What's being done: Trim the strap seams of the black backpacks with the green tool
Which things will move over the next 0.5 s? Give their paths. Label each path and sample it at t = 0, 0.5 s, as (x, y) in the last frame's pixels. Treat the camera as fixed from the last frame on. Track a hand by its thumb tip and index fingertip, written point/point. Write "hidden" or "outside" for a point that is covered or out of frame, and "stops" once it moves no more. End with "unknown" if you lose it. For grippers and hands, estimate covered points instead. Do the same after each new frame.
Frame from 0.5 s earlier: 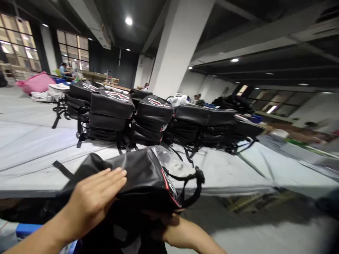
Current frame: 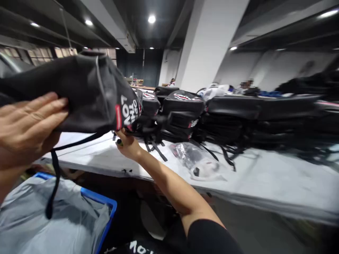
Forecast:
black shark-print backpack: (79, 95) (78, 174)
small green trimming tool: (119, 143) (181, 218)
right hand: (181, 146)/(176, 130) (229, 193)/(224, 186)

